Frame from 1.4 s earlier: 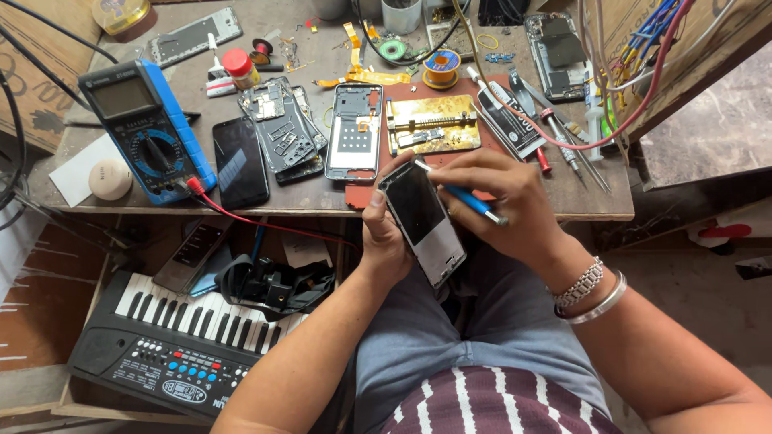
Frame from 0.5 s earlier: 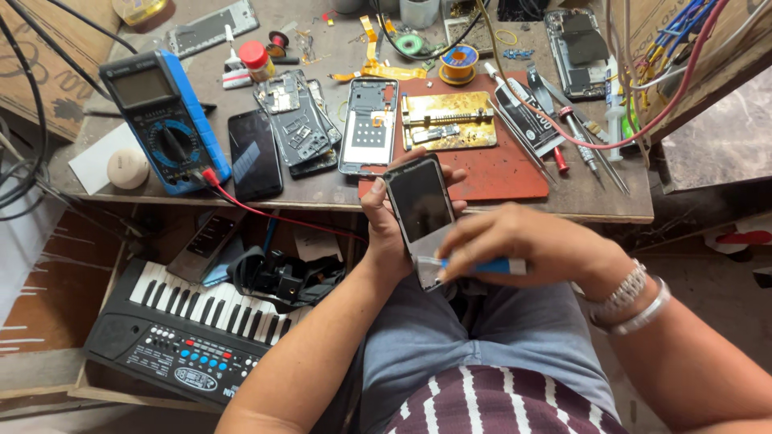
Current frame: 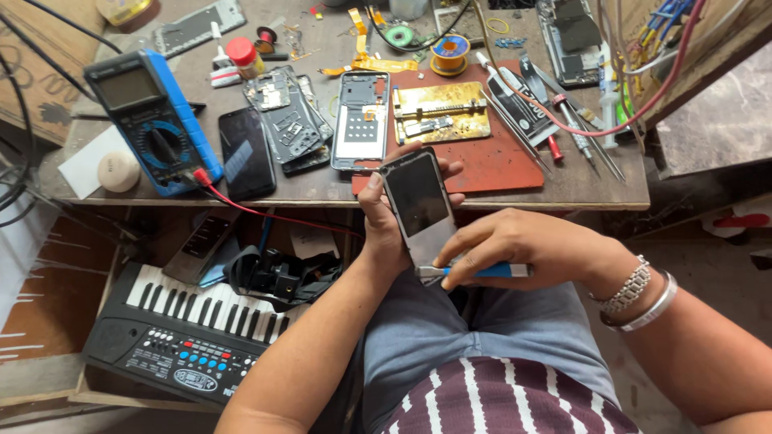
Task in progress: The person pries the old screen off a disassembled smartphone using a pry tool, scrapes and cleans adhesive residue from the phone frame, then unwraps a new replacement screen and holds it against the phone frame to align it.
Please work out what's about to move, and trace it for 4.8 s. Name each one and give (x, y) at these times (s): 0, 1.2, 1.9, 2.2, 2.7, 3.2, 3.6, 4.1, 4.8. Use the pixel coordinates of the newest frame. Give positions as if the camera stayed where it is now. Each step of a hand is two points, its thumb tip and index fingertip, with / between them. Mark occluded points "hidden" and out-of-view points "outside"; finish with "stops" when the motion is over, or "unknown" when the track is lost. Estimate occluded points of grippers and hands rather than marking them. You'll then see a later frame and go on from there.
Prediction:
blue-handled pry tool: (478, 271) (511, 283) (508, 286) (523, 267) (529, 270) (533, 259) (536, 269) (540, 244) (598, 135)
left hand: (373, 172)/(418, 144) (364, 176)/(402, 145) stops
right hand: (477, 286)/(448, 289) (486, 288)/(481, 275) (483, 286)/(486, 277) (492, 265)/(496, 257) (506, 266)/(505, 253) (512, 255)/(514, 244) (505, 270)/(503, 260) (519, 244)/(517, 232) (580, 157)/(604, 110)

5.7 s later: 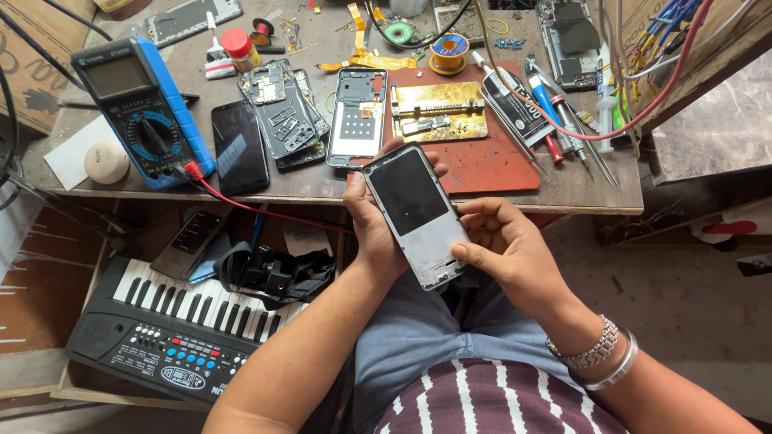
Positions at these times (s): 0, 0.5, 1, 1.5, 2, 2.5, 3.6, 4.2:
black and silver phone frame: (417, 216) (431, 205) (425, 217) (434, 219) (424, 214) (424, 213) (424, 217) (446, 219)
left hand: (351, 168)/(402, 139) (386, 178)/(411, 132) (380, 175)/(446, 156) (399, 180)/(448, 175) (390, 166)/(452, 159) (388, 166)/(445, 152) (387, 167)/(446, 155) (415, 195)/(436, 152)
right hand: (457, 250)/(459, 213) (466, 241)/(468, 211) (504, 194)/(497, 205) (434, 233)/(447, 146) (434, 319)/(418, 282) (509, 238)/(497, 231) (483, 271)/(485, 260) (432, 229)/(445, 147)

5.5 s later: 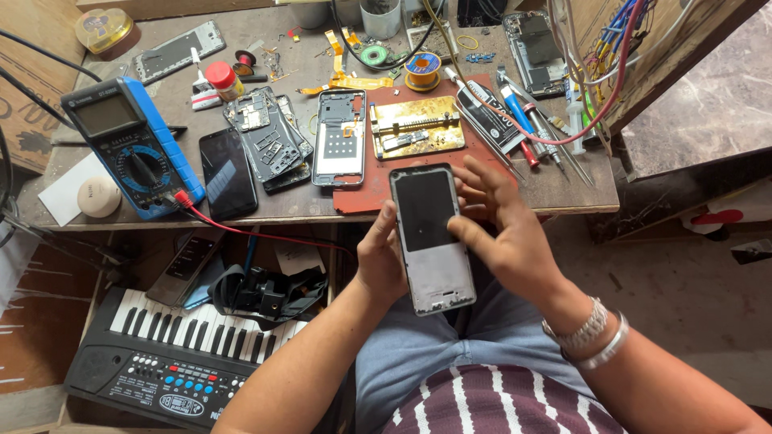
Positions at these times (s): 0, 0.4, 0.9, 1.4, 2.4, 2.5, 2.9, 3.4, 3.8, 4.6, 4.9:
black and silver phone frame: (432, 239) (432, 248) (435, 247) (437, 253) (404, 250) (399, 252) (393, 244) (390, 229) (396, 217) (403, 207) (410, 214)
left hand: (389, 199)/(442, 185) (397, 205)/(457, 200) (398, 204)/(450, 193) (409, 205)/(462, 196) (373, 203)/(424, 201) (369, 202)/(423, 198) (363, 198)/(413, 187) (361, 184)/(413, 175) (368, 174)/(418, 164) (378, 158)/(431, 155) (385, 162)/(435, 161)
right hand: (453, 227)/(469, 159) (470, 180)/(474, 161) (471, 196)/(476, 166) (476, 183)/(493, 175) (443, 184)/(454, 176) (440, 180)/(453, 171) (446, 174)/(445, 158) (446, 160)/(442, 145) (447, 146)/(440, 131) (443, 127)/(434, 130) (456, 124)/(440, 136)

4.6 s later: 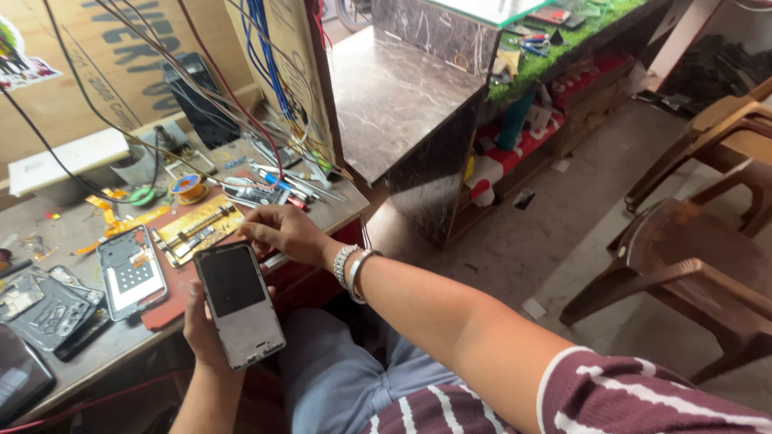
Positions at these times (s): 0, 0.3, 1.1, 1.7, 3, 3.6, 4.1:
black and silver phone frame: (239, 304) (249, 306) (262, 317) (274, 328) (269, 329) (272, 332) (269, 326)
left hand: (189, 275)/(242, 249) (198, 275)/(248, 252) (214, 289)/(264, 267) (227, 314)/(254, 274) (217, 304)/(271, 275) (224, 304)/(265, 277) (214, 296)/(253, 258)
right hand: (230, 221)/(226, 228) (239, 215)/(235, 230) (259, 236)/(250, 235) (284, 252)/(278, 256) (256, 268)/(236, 249) (227, 251)/(230, 238) (260, 252)/(251, 241)

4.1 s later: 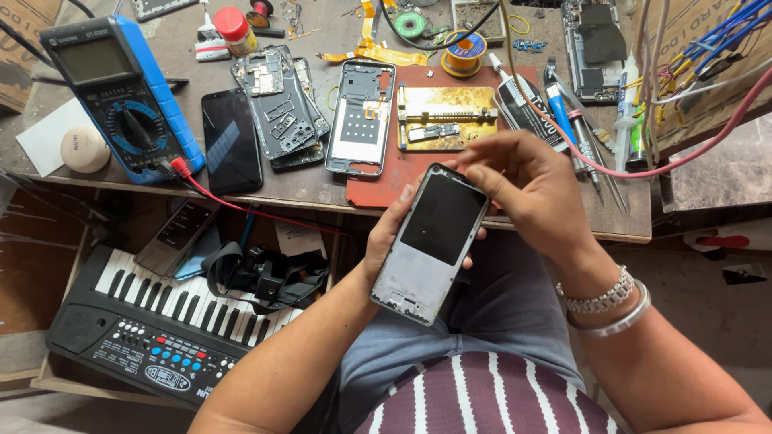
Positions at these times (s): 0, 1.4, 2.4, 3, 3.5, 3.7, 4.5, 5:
black and silver phone frame: (429, 245) (482, 324) (452, 276) (451, 278) (445, 260) (435, 247) (416, 212) (391, 211)
left hand: (406, 182)/(459, 164) (429, 260)/(454, 225) (414, 212)/(438, 187) (417, 223)/(444, 193) (423, 224)/(436, 175) (404, 203)/(420, 164) (397, 211)/(421, 177) (425, 252)/(372, 163)
right hand: (476, 173)/(475, 152) (532, 225)/(552, 219) (481, 190)/(491, 182) (492, 203)/(505, 192) (505, 191)/(519, 176) (510, 190)/(524, 180) (508, 168)/(507, 157) (476, 198)/(467, 154)

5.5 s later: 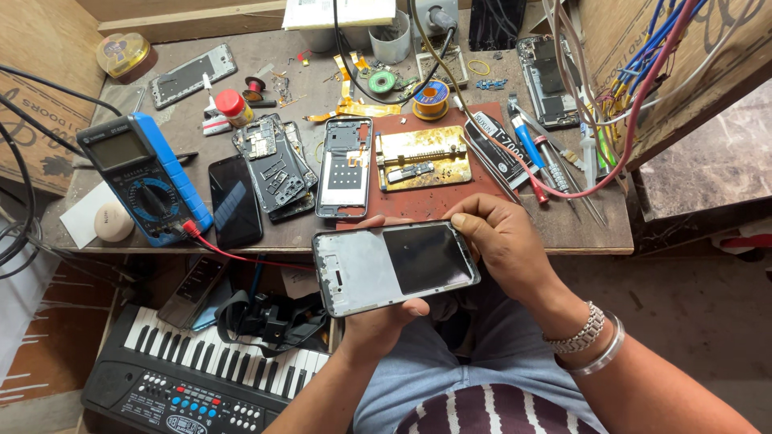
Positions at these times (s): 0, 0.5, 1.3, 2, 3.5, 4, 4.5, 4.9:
black and silver phone frame: (396, 268) (364, 246) (429, 278) (406, 256) (443, 302) (424, 298) (414, 258) (392, 274)
left hand: (426, 313)/(382, 217) (340, 270)/(369, 206) (393, 285)/(451, 256) (358, 254)/(417, 217) (398, 270)/(497, 285) (378, 260)/(485, 285) (437, 297)/(428, 258) (438, 309)/(390, 217)
right hand: (456, 219)/(447, 223) (466, 203)/(468, 201) (428, 215)/(441, 211) (452, 264)/(445, 217) (443, 215)/(474, 209) (464, 198)/(452, 175) (477, 217)/(454, 190) (462, 241)/(442, 212)

